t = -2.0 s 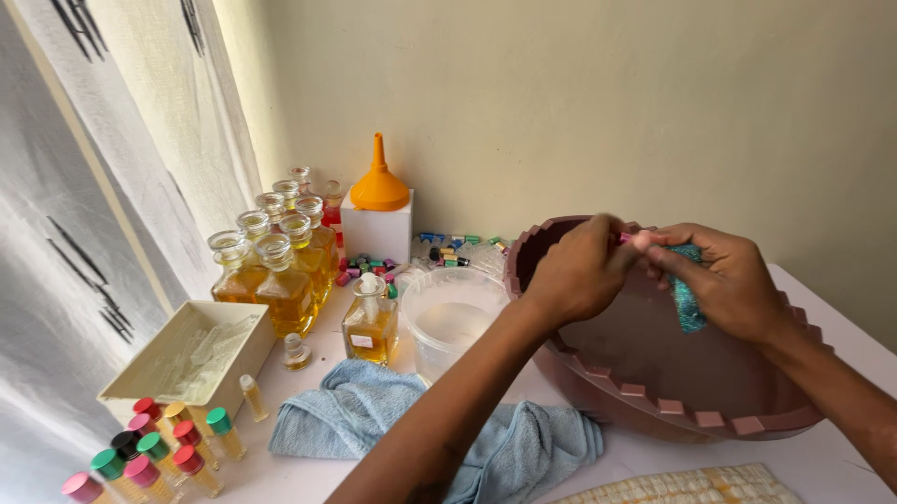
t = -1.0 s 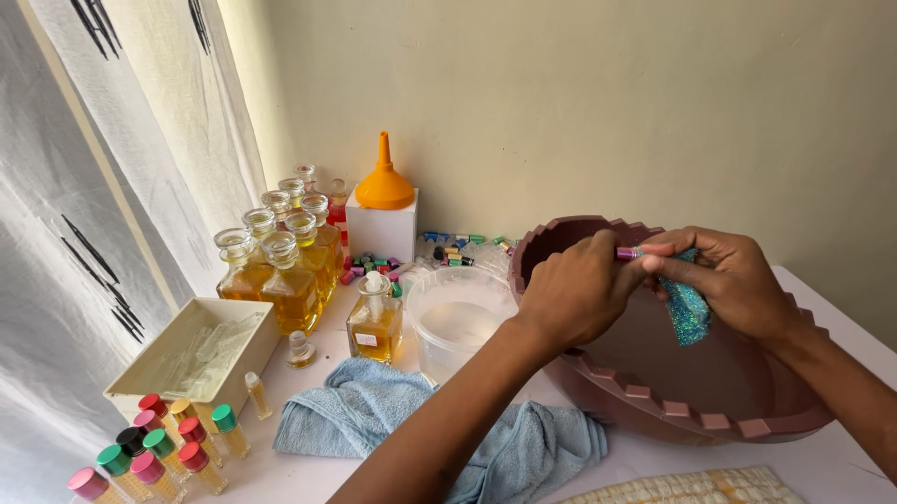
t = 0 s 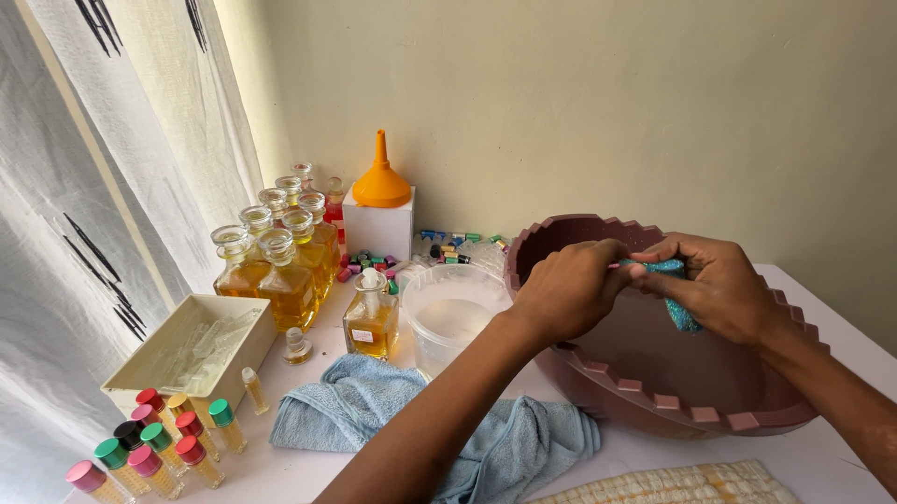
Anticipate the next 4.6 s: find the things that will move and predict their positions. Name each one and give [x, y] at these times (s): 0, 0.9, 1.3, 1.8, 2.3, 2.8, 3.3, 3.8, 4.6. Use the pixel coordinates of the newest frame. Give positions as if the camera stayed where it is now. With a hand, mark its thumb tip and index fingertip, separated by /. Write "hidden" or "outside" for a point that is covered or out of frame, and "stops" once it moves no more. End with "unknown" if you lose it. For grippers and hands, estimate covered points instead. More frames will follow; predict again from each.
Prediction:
teal glittery scrub pad: [677, 294] [655, 309] [657, 312] [657, 299] [656, 292] [664, 288] [670, 288] [673, 282] [676, 295]
left hand: [641, 268]/[628, 270] [622, 280]/[611, 278] [626, 282]/[617, 275] [611, 260]/[608, 259] [611, 262]/[613, 262] [613, 295]/[613, 241] [628, 250]/[604, 275] [593, 270]/[610, 243] [642, 247]/[594, 266]
right hand: [637, 277]/[632, 264] [628, 294]/[614, 277] [636, 300]/[639, 283] [636, 283]/[620, 270] [622, 290]/[622, 270] [633, 277]/[626, 261] [641, 274]/[640, 261] [641, 262]/[638, 249] [642, 270]/[627, 255]

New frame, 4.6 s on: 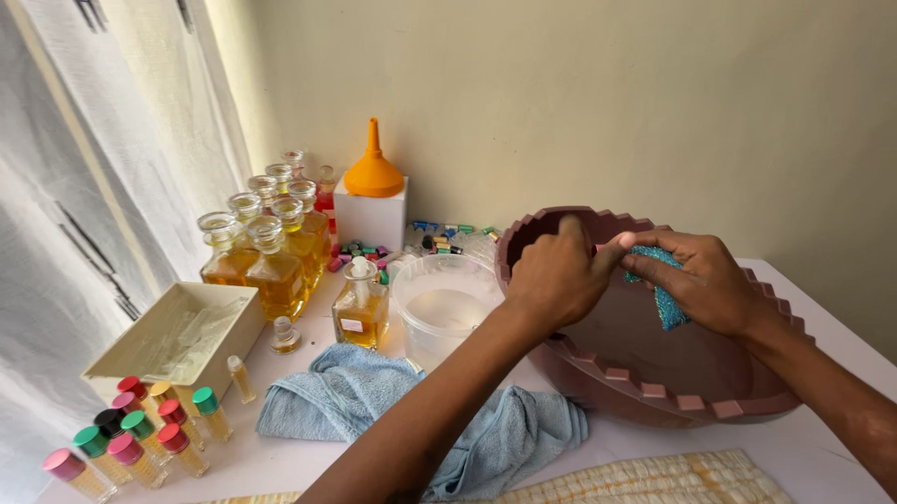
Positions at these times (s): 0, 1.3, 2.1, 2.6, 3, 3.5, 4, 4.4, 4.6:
teal glittery scrub pad: [662, 284] [660, 272] [658, 274] [657, 280] [659, 276] [655, 285] [651, 278] [639, 274] [648, 252]
small vial with pink cap: [603, 248] [615, 236] [613, 240] [610, 247] hidden hidden hidden [577, 244] [590, 256]
left hand: [628, 235]/[581, 255] [633, 243]/[600, 247] [619, 238]/[601, 253] [619, 243]/[595, 252] [629, 236]/[599, 274] [617, 230]/[596, 282] [608, 235]/[589, 272] [589, 240]/[584, 229] [605, 259]/[588, 259]
right hand: [629, 259]/[614, 244] [632, 247]/[619, 241] [631, 253]/[620, 248] [628, 261]/[619, 250] [631, 258]/[619, 246] [624, 270]/[614, 251] [621, 271]/[616, 248] [640, 241]/[651, 271] [660, 219]/[676, 251]

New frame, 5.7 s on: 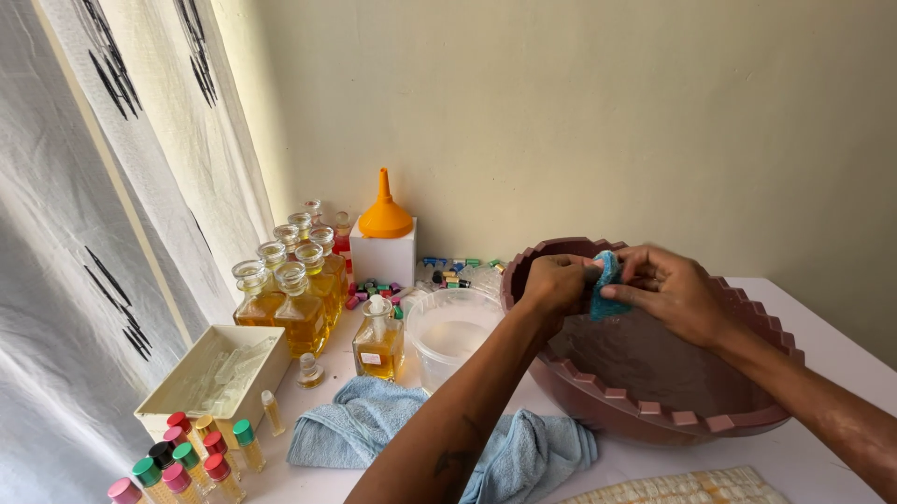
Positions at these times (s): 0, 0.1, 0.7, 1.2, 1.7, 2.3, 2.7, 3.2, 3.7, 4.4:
teal glittery scrub pad: [605, 286] [610, 295] [633, 298] [644, 299] [628, 329] [610, 291] [611, 292] [616, 292] stops
left hand: [599, 268]/[601, 272] [600, 272]/[603, 276] [615, 252]/[614, 276] [616, 252]/[635, 270] [600, 288]/[597, 277] [596, 279]/[593, 286] [603, 270]/[608, 276] [597, 258]/[600, 274] [602, 264]/[606, 278] [608, 266]/[610, 278]
right hand: [608, 289]/[619, 277] [600, 297]/[607, 251] [629, 259]/[632, 258] [627, 255]/[631, 281] [642, 343]/[618, 311] [622, 275]/[602, 264] [608, 280]/[590, 264] [604, 282]/[599, 269] [605, 261]/[621, 286] [612, 271]/[623, 302]

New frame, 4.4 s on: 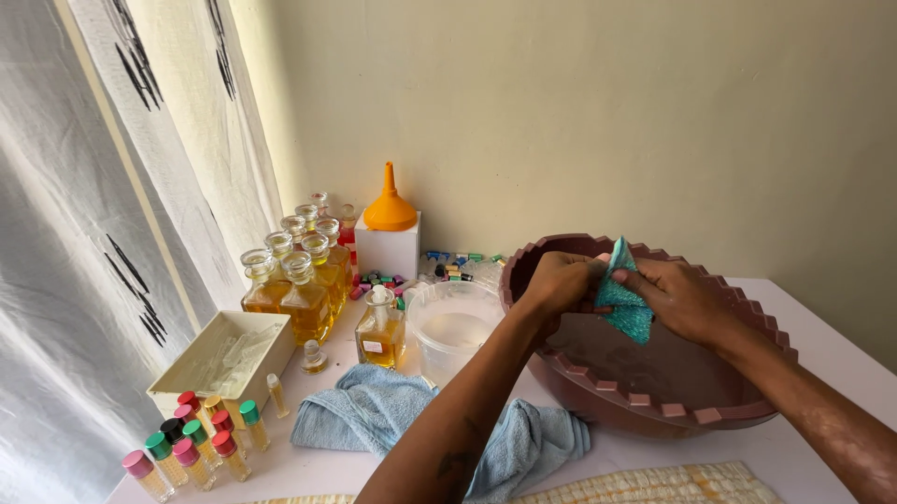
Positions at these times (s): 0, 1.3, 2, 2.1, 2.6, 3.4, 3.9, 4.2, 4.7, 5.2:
teal glittery scrub pad: [625, 293] [633, 300] [615, 335] [617, 305] [610, 265] [606, 260] [607, 262] [614, 254] [608, 257] [606, 259]
left hand: [613, 263]/[614, 275] [611, 270]/[607, 288] [593, 322]/[580, 303] [592, 298]/[574, 285] [607, 244]/[599, 255] [588, 254]/[582, 262] [605, 237]/[600, 243] [619, 225]/[584, 232] [606, 229]/[597, 246] [593, 227]/[589, 247]
right hand: [617, 269]/[627, 299] [617, 281]/[654, 302] [618, 330]/[612, 334] [611, 297]/[602, 289] [604, 274]/[601, 235] [603, 231]/[587, 239] [601, 231]/[591, 242] [601, 228]/[613, 247] [599, 234]/[625, 257] [594, 235]/[623, 261]

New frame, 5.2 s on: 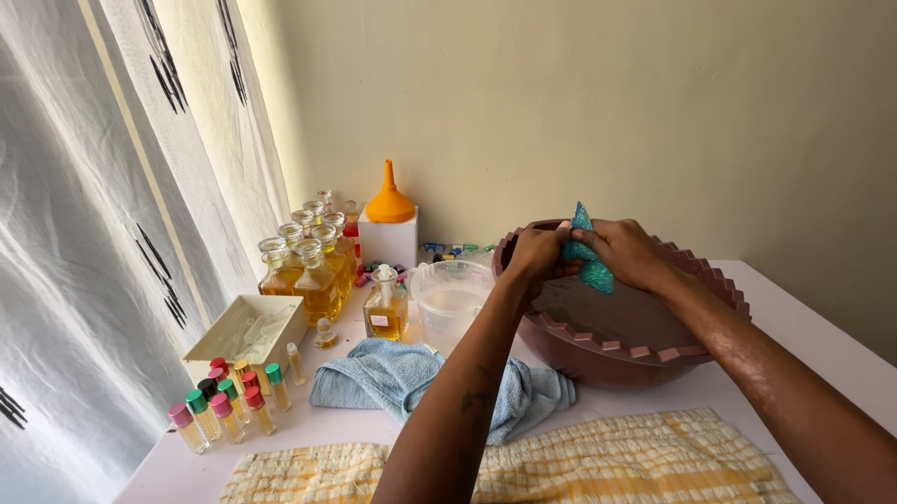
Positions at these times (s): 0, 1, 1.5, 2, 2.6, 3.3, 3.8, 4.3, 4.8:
teal glittery scrub pad: [587, 252] [578, 257] [582, 257] [583, 260] [582, 255] [570, 275] [595, 298] [576, 251] [575, 250]
left hand: [573, 222]/[571, 243] [580, 222]/[576, 240] [577, 228]/[574, 243] [578, 232]/[569, 248] [570, 225]/[569, 246] [566, 289]/[548, 278] [556, 268]/[543, 264] [551, 217]/[526, 227] [575, 215]/[572, 224]
right hand: [575, 231]/[603, 254] [572, 248]/[574, 226] [569, 250]/[588, 265] [581, 244]/[592, 257] [570, 239]/[599, 263] [570, 300]/[554, 269] [586, 288]/[577, 287] [570, 232]/[560, 217] [567, 233]/[559, 229]

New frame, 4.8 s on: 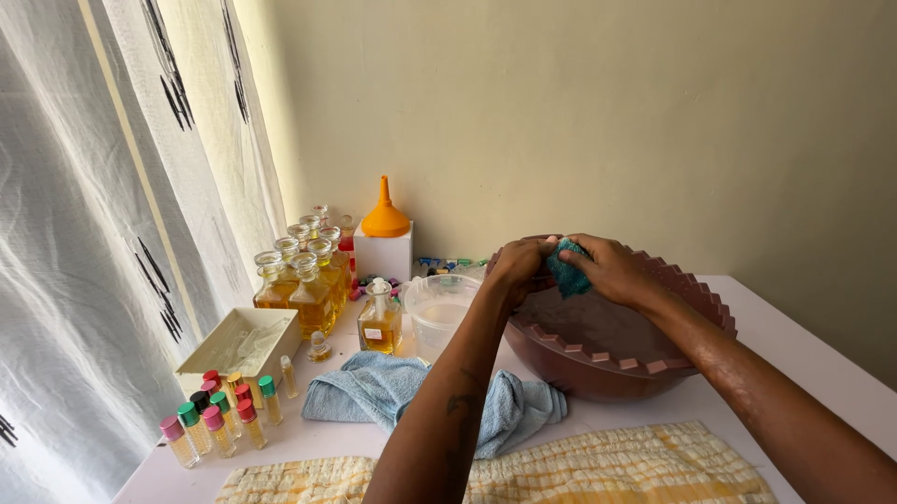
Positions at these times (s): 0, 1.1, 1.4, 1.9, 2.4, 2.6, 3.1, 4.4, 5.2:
teal glittery scrub pad: [568, 267] [569, 275] [571, 273] [569, 270] [590, 259] [572, 239] [565, 258] [571, 256] [590, 268]
small vial with pink cap: hidden hidden hidden hidden [580, 249] [558, 254] hidden hidden hidden
left hand: [567, 233]/[564, 242] [565, 236]/[560, 261] [569, 240]/[575, 252] [556, 255]/[565, 252] [579, 255]/[580, 249] [564, 258]/[562, 258] [562, 244]/[559, 244] [563, 235]/[560, 238] [566, 261]/[558, 265]
right hand: [560, 251]/[552, 246] [561, 258]/[554, 253] [564, 252]/[577, 263] [558, 243]/[556, 254] [582, 220]/[590, 249] [569, 223]/[571, 237] [557, 258]/[556, 231] [556, 263]/[560, 216] [574, 245]/[589, 242]

